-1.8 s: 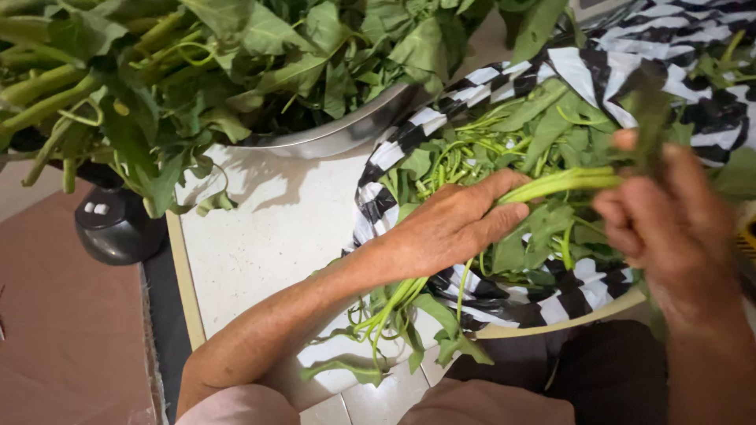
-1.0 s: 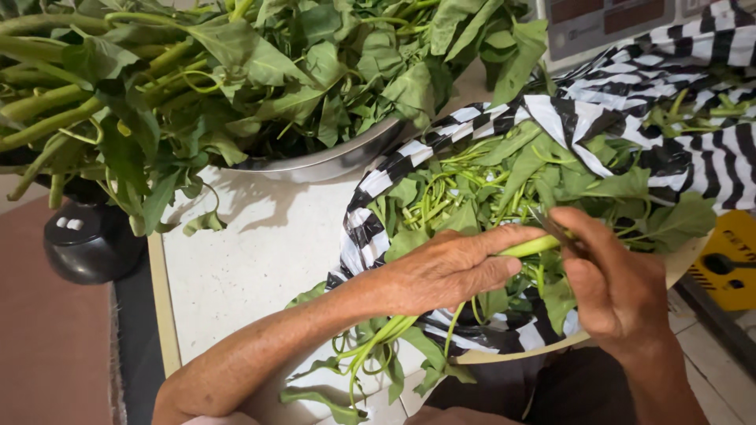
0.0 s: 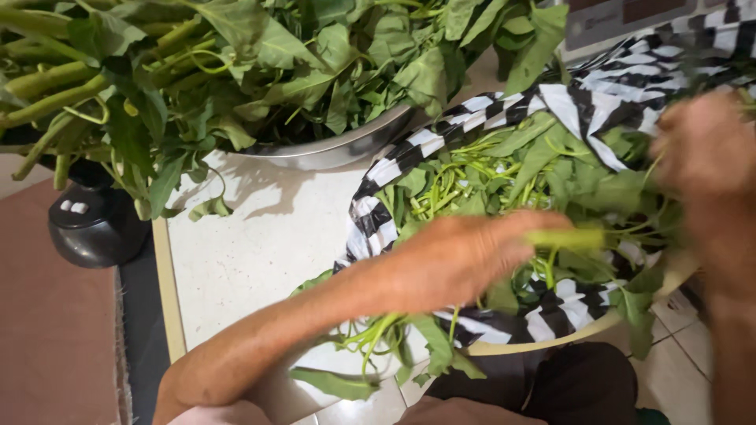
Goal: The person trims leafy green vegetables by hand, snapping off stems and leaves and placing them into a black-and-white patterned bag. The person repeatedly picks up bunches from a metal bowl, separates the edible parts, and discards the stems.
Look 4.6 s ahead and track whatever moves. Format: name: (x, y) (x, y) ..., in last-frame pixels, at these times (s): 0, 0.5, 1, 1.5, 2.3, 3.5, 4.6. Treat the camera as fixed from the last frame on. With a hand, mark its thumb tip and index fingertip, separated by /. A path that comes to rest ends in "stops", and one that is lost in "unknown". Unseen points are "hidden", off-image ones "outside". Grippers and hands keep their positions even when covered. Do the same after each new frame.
kitchen knife with orange handle: (697, 77) (643, 131) (593, 181) (545, 229) (634, 143) hidden (632, 158)
small bunch of water spinach: (455, 283) (442, 254) (430, 238) (411, 228) (462, 253) (480, 274) (485, 276)
left hand: (523, 263)/(561, 236) (506, 218)/(520, 190) (483, 202)/(501, 185) (463, 172)/(470, 178) (514, 216)/(527, 209) (523, 250)/(542, 233) (527, 260)/(546, 262)
right hand: (669, 135)/(653, 146) (610, 166)/(602, 158) (584, 218)/(574, 191) (540, 245)/(537, 220) (595, 181)/(559, 167) (575, 203)/(571, 186) (597, 206)/(574, 199)

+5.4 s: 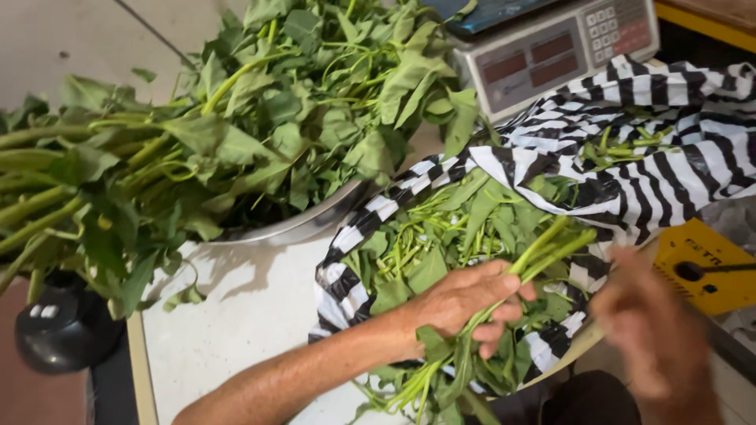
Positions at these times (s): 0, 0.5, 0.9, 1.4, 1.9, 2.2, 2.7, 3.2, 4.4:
kitchen knife with orange handle: (541, 270) (537, 307) (521, 315) hidden hidden hidden (573, 203) (530, 199) (508, 280)
small bunch of water spinach: (484, 313) (487, 333) (486, 343) (468, 335) (455, 311) (468, 298) (459, 285) (455, 288) (462, 310)
left hand: (516, 278)/(530, 301) (529, 301)/(542, 317) (518, 323)/(524, 334) (527, 302)/(508, 304) (506, 248)/(518, 261) (554, 242)/(557, 236) (515, 234)/(527, 165) (499, 242)/(522, 182) (501, 297)/(511, 320)
right hand: (624, 304)/(616, 250) (562, 329)/(561, 278) (543, 320)/(539, 272) (530, 276)/(526, 260) (510, 259)/(508, 241) (529, 265)/(528, 260) (570, 221)/(537, 196) (524, 235)/(505, 217) (524, 294)/(519, 248)

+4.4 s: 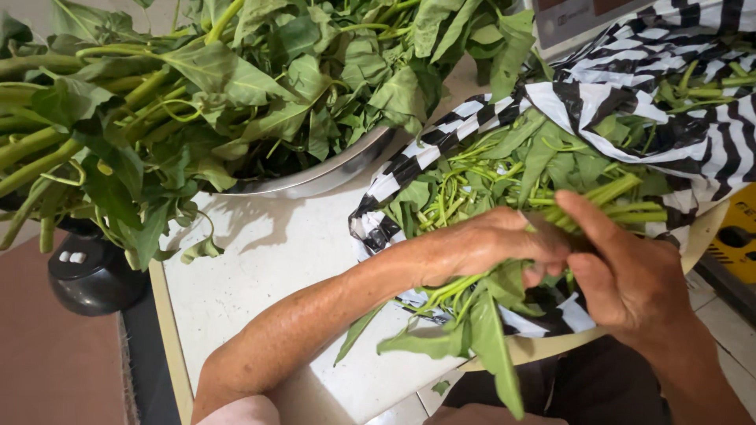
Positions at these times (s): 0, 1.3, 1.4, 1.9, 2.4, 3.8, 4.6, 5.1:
kitchen knife with orange handle: (558, 235) hidden hidden (587, 179) hidden (632, 178) (575, 218) (540, 242)
small bunch of water spinach: (502, 266) (394, 196) (410, 214) (488, 246) (489, 245) (507, 265) (514, 239) (520, 252)
left hand: (551, 253)/(556, 277) (416, 95)/(444, 154) (450, 133)/(465, 165) (543, 208)/(543, 213) (539, 223)/(542, 153) (557, 281)/(561, 192) (548, 227)/(530, 240) (529, 274)/(551, 265)
right hand: (575, 251)/(573, 200) (541, 305)/(524, 241) (535, 287)/(520, 239) (588, 217)/(565, 191) (558, 196)/(546, 178) (600, 216)/(588, 215) (619, 242)/(609, 193) (558, 252)/(560, 197)

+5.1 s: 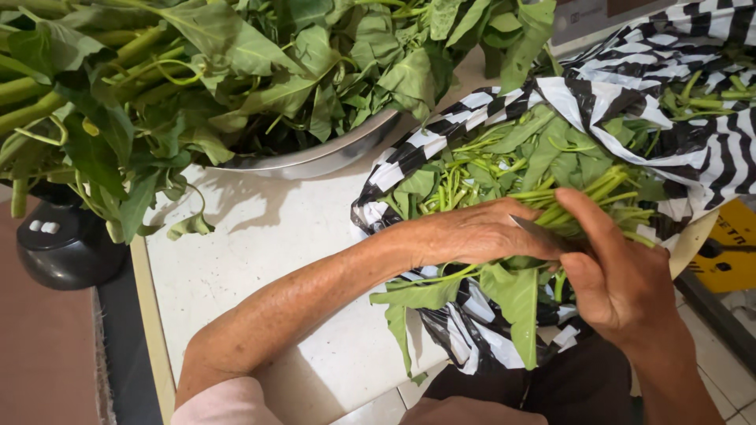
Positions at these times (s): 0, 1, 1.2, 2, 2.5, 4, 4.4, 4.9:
kitchen knife with orange handle: (548, 238) (594, 162) (591, 165) (562, 186) (692, 149) (543, 280) (557, 241) (572, 200)
small bunch of water spinach: (526, 248) (488, 195) (481, 202) (502, 243) (542, 217) (536, 257) (541, 225) (489, 205)
left hand: (532, 271)/(555, 263) (519, 155)/(528, 168) (531, 168)/(523, 173) (527, 243)/(561, 150) (539, 241)/(533, 224) (530, 290)/(528, 305) (519, 244)/(518, 245) (491, 205)/(477, 200)
right hand: (566, 250)/(572, 195) (599, 194)/(573, 171) (605, 194)/(575, 157) (545, 219)/(544, 211) (646, 176)/(625, 175) (551, 284)/(557, 230) (570, 212)/(566, 201) (578, 229)/(558, 189)

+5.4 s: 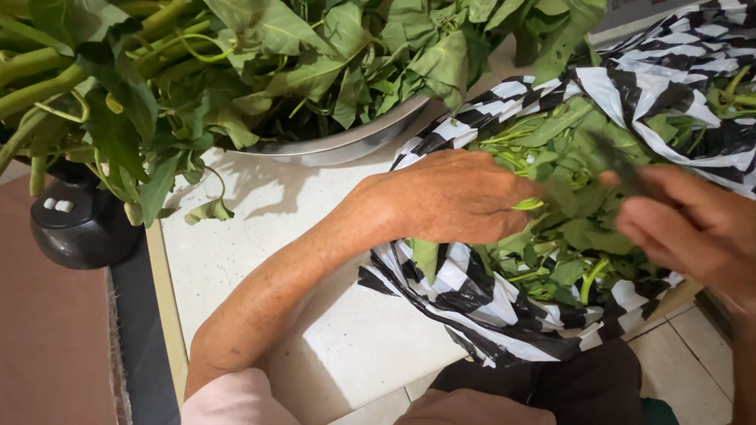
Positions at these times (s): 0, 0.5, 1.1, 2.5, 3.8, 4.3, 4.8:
kitchen knife with orange handle: (624, 172) (608, 210) (629, 201) (689, 173) hidden (597, 172) (609, 171)
small bunch of water spinach: (526, 210) (543, 233) (550, 224) (579, 214) (559, 183) (536, 220) hidden
left hand: (513, 218)/(535, 198) (536, 256)/(559, 238) (549, 238)/(536, 233) (555, 239)/(541, 231) (508, 209)/(508, 213) (534, 182)/(512, 171) (557, 289)/(544, 276)
right hand: (635, 208)/(606, 181) (614, 256)/(596, 190) (620, 229)/(630, 182) (640, 202)/(645, 197) (592, 207)/(566, 159) (609, 210)/(614, 169) (642, 205)/(620, 170)

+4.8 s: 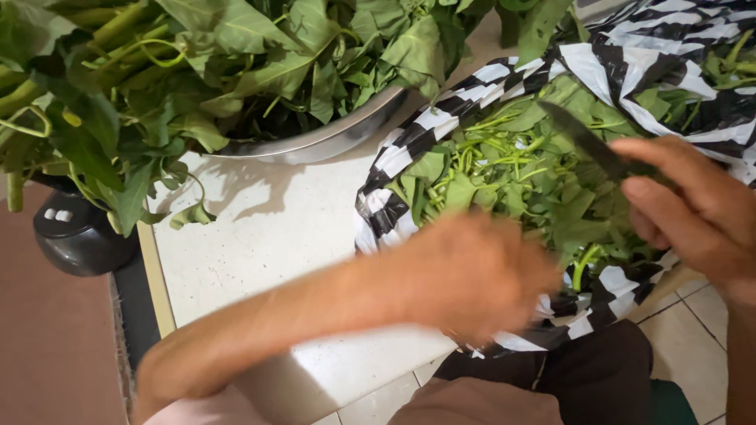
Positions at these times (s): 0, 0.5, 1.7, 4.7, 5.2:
kitchen knife with orange handle: (602, 153) (583, 197) (601, 167) (594, 136) (610, 133)
black-and-white striped plastic bag: (567, 177) (567, 180) (576, 174) (559, 164) (559, 164)
left hand: (545, 281)/(532, 269) (498, 328)/(480, 334) (507, 340)/(530, 318) unknown
right hand: (637, 187)/(614, 151) (624, 262)/(608, 208) (598, 179)/(594, 145) (598, 163)/(603, 132) (617, 166)/(625, 142)

